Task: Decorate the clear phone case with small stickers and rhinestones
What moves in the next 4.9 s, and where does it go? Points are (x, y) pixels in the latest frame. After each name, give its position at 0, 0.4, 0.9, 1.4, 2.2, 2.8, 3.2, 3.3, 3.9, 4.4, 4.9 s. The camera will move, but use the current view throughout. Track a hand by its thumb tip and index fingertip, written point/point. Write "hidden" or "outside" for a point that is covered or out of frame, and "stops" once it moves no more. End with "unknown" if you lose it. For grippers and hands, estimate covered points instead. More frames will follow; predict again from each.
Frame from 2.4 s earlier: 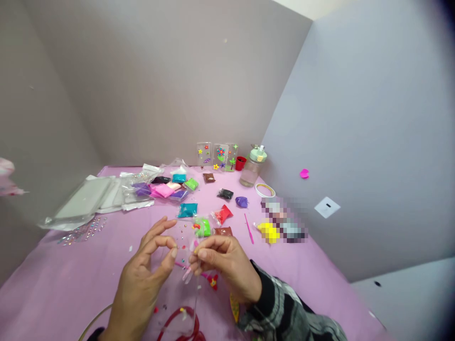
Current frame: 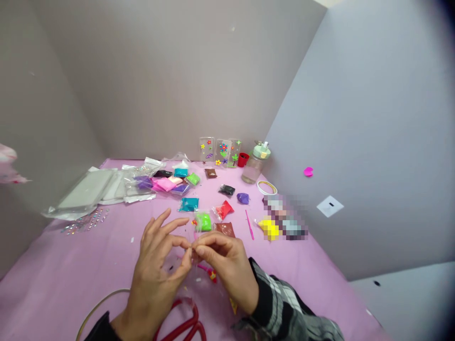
clear plastic sticker sheet: (188, 260) (184, 267) (187, 257) (194, 259) (183, 257) (186, 261) (182, 271) (182, 271) (175, 281) (179, 276) (185, 277)
tiny red-orange sticker: (195, 223) (194, 222) (201, 216) (194, 225) (201, 214) (197, 220) (191, 226) (190, 227) (193, 239) (196, 241) (193, 244)
left hand: (185, 247)/(189, 251) (185, 247)/(185, 252) (176, 240)/(180, 240) (185, 247)/(195, 246) (158, 234)/(156, 239) (159, 233)/(165, 228) (161, 235)/(167, 230) (168, 238)/(170, 232) (186, 252)/(193, 249) (188, 249)/(193, 247) (192, 254)/(197, 252)
right hand: (195, 248)/(193, 254) (199, 247)/(194, 252) (203, 239)/(198, 243) (198, 248)/(194, 256) (206, 238)/(204, 241) (203, 243)/(201, 246) (199, 250)/(198, 254) (196, 252)/(196, 255) (191, 263)/(194, 252) (197, 249)/(198, 251) (194, 255)/(192, 261)

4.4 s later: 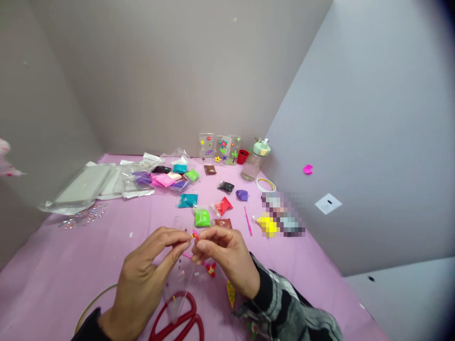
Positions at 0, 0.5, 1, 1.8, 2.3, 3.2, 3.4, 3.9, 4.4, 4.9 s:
clear plastic sticker sheet: (178, 270) (184, 271) (175, 285) (175, 261) (183, 264) (186, 262) (186, 262) (177, 261) (173, 263) (167, 272)
tiny red-orange sticker: (195, 236) (192, 239) (189, 242) (189, 240) (193, 243) (193, 243) (193, 243) (172, 243) (151, 243) (156, 236)
left hand: (187, 244)/(191, 242) (191, 249)/(195, 247) (186, 239)/(185, 246) (180, 240)/(185, 239) (184, 247)/(195, 240) (185, 251)/(196, 245) (183, 253)/(194, 247) (178, 243)/(177, 251) (148, 232)/(156, 246) (154, 230)/(160, 240)
right hand: (196, 243)/(197, 246) (193, 250)/(190, 256) (197, 245)/(195, 251) (195, 248)/(193, 242) (195, 251)/(189, 246) (195, 253)/(189, 250) (195, 252)/(190, 249) (195, 251)/(193, 248) (203, 240)/(203, 237) (197, 248)/(196, 239)

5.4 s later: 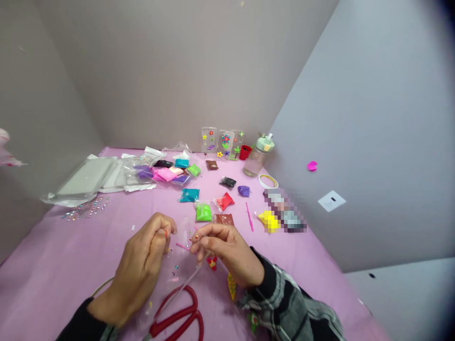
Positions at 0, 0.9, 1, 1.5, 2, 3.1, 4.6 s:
clear plastic sticker sheet: (176, 267) (178, 265) (177, 264) (180, 269) (180, 269) (190, 250) (190, 252)
tiny red-orange sticker: (166, 234) (182, 229) (181, 229) (178, 227) (175, 226) (191, 237) (193, 236)
left hand: (166, 227)/(173, 237) (174, 228)/(171, 232) (174, 228)/(172, 232) (156, 223)/(162, 236) (172, 225)/(174, 223) (190, 241)/(191, 229) (191, 239)/(192, 238)
right hand: (198, 240)/(194, 242) (200, 239)/(191, 234) (199, 240)/(190, 235) (205, 239)/(194, 234) (212, 232)/(202, 230) (196, 243)/(194, 238) (197, 240)/(192, 237)

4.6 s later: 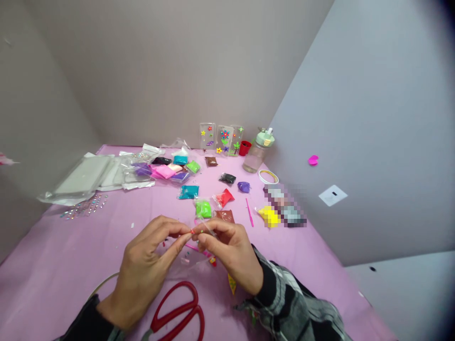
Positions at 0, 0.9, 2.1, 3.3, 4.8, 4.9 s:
clear plastic sticker sheet: (189, 249) (181, 258) (180, 263) (185, 250) (187, 252) (186, 259)
tiny red-orange sticker: (193, 233) hidden (178, 234) (186, 239) (185, 236) (183, 237)
left hand: (190, 236)/(191, 235) (172, 228)/(169, 229) (176, 233)/(176, 235) (180, 237)/(185, 240) (181, 237)/(185, 238) (179, 237)/(181, 239)
right hand: (197, 237)/(191, 234) (202, 230)/(197, 229) (198, 233)/(194, 234) (193, 242)/(187, 242) stops

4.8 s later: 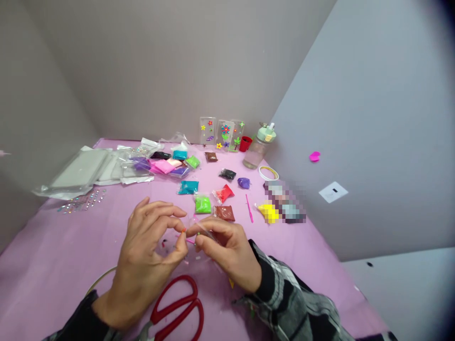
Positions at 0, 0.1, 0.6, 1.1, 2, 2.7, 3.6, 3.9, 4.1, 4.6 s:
clear plastic sticker sheet: (187, 246) (185, 254) (180, 258) (192, 241) (196, 239) (198, 238) (192, 247) (193, 237) (190, 238) (197, 242)
tiny red-orange sticker: (185, 231) (182, 232) (179, 226) (177, 220) (189, 229) (191, 231) (186, 232) (147, 210) (178, 221) (193, 230)
left hand: (180, 231)/(185, 233) (178, 232)/(181, 234) (173, 223)/(165, 229) (173, 222)/(172, 224) (184, 231)/(186, 232) (184, 231)/(191, 232) (182, 231)/(185, 236) (147, 212)/(151, 214) (167, 222)/(171, 221) (183, 232)/(193, 232)
right hand: (195, 240)/(185, 235) (195, 239)/(186, 235) (204, 225)/(198, 222) (196, 231)/(190, 230) (192, 233)/(191, 237) (195, 235)/(190, 236) (191, 238)/(188, 239) (203, 226)/(200, 228) (199, 227)/(197, 228) (195, 234)/(191, 234)

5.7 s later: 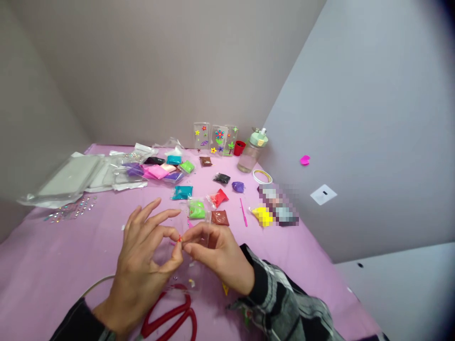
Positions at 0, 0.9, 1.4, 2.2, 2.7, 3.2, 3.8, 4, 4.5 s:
clear plastic sticker sheet: (183, 254) (189, 242) (185, 248) (183, 249) (190, 242) (183, 251) (187, 242) (187, 242) (175, 249)
tiny red-orange sticker: (181, 239) (181, 236) (174, 240) (144, 218) (177, 230) (168, 235) (165, 225) (172, 228) (163, 225)
left hand: (176, 239)/(178, 242) (171, 235)/(181, 236) (172, 239)/(174, 244) (145, 220)/(144, 224) (170, 231)/(174, 231) (165, 234)/(163, 240) (162, 229)/(161, 232) (171, 231)/(170, 231) (163, 226)/(159, 228)
right hand: (181, 249)/(182, 245) (186, 243)/(180, 241) (180, 248)/(174, 244) (189, 238)/(185, 233) (186, 244)/(177, 232) (186, 243)/(177, 234) (199, 221)/(186, 221) (203, 215)/(189, 219) (187, 237)/(184, 236)

